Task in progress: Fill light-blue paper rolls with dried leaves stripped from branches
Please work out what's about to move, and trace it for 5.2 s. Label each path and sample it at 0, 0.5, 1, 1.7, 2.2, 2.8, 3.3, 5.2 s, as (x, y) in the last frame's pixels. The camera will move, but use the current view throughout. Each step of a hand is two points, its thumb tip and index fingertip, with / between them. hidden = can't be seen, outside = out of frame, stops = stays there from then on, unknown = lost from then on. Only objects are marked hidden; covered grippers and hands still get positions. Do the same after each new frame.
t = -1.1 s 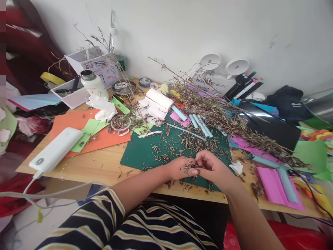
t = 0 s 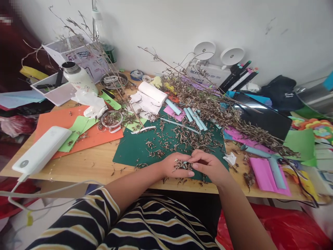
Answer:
left hand: (193, 176)/(190, 171) (193, 176)/(191, 170) (194, 178)/(189, 173) (192, 174)/(192, 170) (193, 170)/(192, 166) (194, 173)/(188, 169) (194, 182)/(191, 170) (184, 159)/(189, 171)
right hand: (192, 164)/(189, 163) (190, 165)/(191, 163) (191, 167)/(195, 165) (189, 159)/(188, 157) (183, 158)/(182, 162) (193, 164)/(188, 163) (188, 173)/(189, 170) (192, 164)/(191, 166)

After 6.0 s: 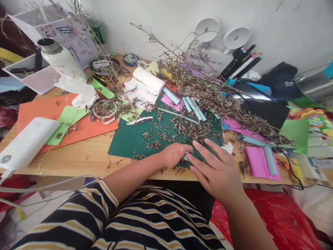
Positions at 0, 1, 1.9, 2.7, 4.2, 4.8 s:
left hand: (185, 149)/(187, 160) (190, 151)/(183, 158) (189, 157)/(185, 160) (188, 151)/(185, 157) (184, 152)/(186, 159) (180, 147)/(185, 157)
right hand: (193, 166)/(187, 156) (191, 159)/(190, 153) (188, 154)/(189, 145) (214, 150)/(210, 147) (179, 126)/(179, 127) (194, 130)/(192, 127)

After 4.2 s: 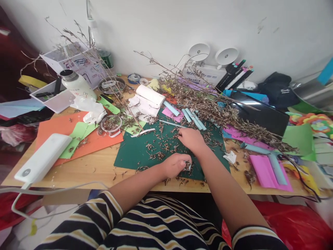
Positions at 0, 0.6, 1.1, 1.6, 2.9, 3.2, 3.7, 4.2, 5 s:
light-blue paper roll: (187, 165) (185, 162) (184, 163) (183, 163) (182, 167) (172, 162) (171, 163) (174, 166) (176, 169)
left hand: (184, 163)/(188, 169) (180, 158)/(186, 168) (182, 160)/(190, 167) (188, 169)/(188, 166) (176, 148)/(180, 148) (165, 145)/(169, 146) (161, 147)/(164, 145) (165, 151)/(168, 147) (170, 155)/(171, 152)
right hand: (180, 136)/(180, 137) (194, 140)/(192, 138) (193, 166)/(190, 168) (192, 163)/(188, 167) (205, 185)/(202, 175) (212, 179)/(208, 181) (191, 182)/(185, 165) (195, 190)/(187, 177) (191, 187)/(183, 179)

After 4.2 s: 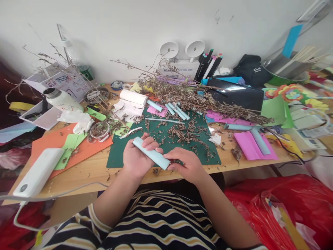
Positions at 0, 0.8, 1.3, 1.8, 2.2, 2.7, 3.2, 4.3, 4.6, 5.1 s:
light-blue paper roll: (151, 153) (154, 155) (158, 157) (157, 157) (160, 159) (165, 164) (161, 161) (160, 152) (164, 155) (163, 153)
left hand: (142, 142)/(143, 138) (147, 144)/(147, 141) (150, 144)/(151, 141) (150, 143)/(151, 141) (151, 145)/(152, 142) (156, 146)/(157, 145) (152, 145)/(153, 142) (159, 156)/(164, 155) (163, 157)/(172, 155) (162, 157)/(170, 156)
right hand: (168, 168)/(163, 160) (169, 168)/(163, 163) (172, 169)/(166, 164) (172, 171)/(166, 165) (177, 177)/(170, 167) (178, 194)/(176, 176) (177, 177)/(174, 172) (173, 120)/(171, 118) (167, 116)/(166, 115) (181, 122)/(179, 120)

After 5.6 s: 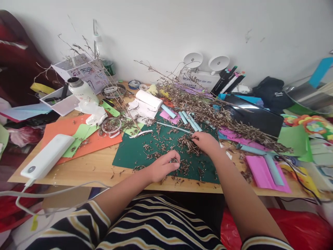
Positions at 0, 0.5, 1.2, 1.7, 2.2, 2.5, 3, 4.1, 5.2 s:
left hand: (179, 166)/(178, 165) (182, 164)/(179, 161) (181, 165)/(180, 161) (179, 162)/(179, 160) (176, 162)/(176, 153) (176, 160)/(175, 151) (173, 157)/(172, 153) (176, 157)/(176, 157) (176, 155)/(173, 153)
right hand: (194, 139)/(192, 139) (182, 156)/(181, 158) (182, 159)/(178, 158) (181, 161)/(177, 160) (193, 139)/(190, 135) (184, 140)/(182, 140) (178, 153)/(179, 156) (179, 159)/(178, 161) (178, 163)/(174, 161)

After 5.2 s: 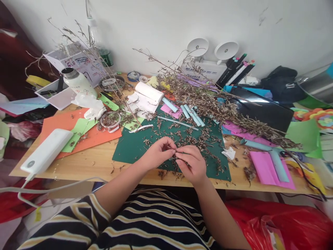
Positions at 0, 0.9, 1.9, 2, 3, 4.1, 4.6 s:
left hand: (177, 151)/(174, 149) (173, 155)/(175, 152) (177, 157)/(181, 159) (177, 157)/(181, 161) (181, 156)/(179, 153) (184, 155)/(180, 163) (186, 153)/(185, 162)
right hand: (179, 158)/(175, 157) (177, 156)/(181, 151) (175, 162)/(179, 149) (174, 162)/(178, 149) (181, 156)/(182, 155) (194, 146)/(189, 134) (191, 131)/(190, 131)

